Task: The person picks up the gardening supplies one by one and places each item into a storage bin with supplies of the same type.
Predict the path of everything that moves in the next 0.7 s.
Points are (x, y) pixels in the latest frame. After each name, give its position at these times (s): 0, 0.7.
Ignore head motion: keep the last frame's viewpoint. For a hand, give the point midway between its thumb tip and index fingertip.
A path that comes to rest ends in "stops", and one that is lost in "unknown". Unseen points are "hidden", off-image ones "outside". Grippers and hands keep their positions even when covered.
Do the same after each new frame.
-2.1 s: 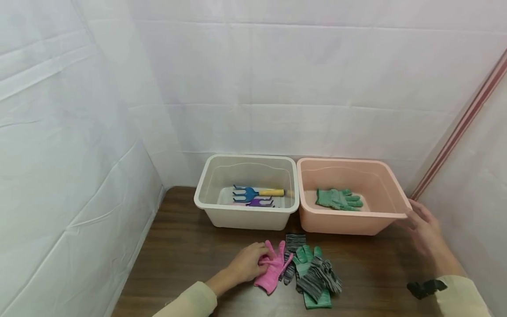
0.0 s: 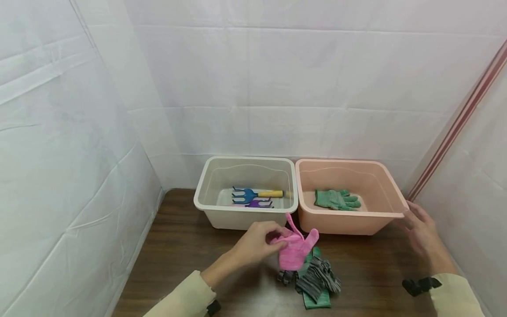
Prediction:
pink glove: (295, 248) (305, 228)
left hand: (283, 236) (290, 219)

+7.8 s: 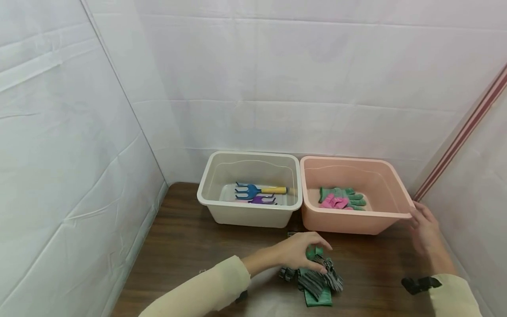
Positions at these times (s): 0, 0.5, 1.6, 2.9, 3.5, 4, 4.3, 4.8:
gray and black striped glove: (320, 277) (321, 275) (322, 276) (322, 271) (321, 266) (323, 253) (325, 244) (328, 228)
left hand: (320, 254) (318, 263) (318, 265) (314, 259) (313, 254) (314, 240) (316, 233) (317, 219)

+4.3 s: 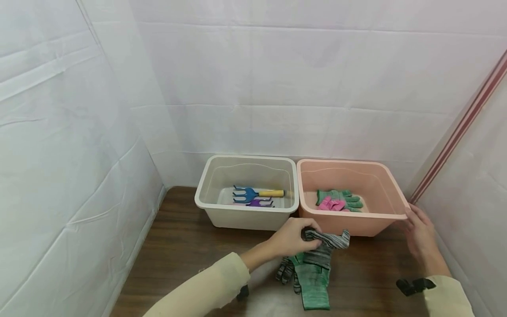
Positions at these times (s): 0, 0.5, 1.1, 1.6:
gray and black striped glove: (322, 246) (324, 229) (327, 215) (330, 210)
left hand: (313, 235) (313, 220) (316, 208) (317, 202)

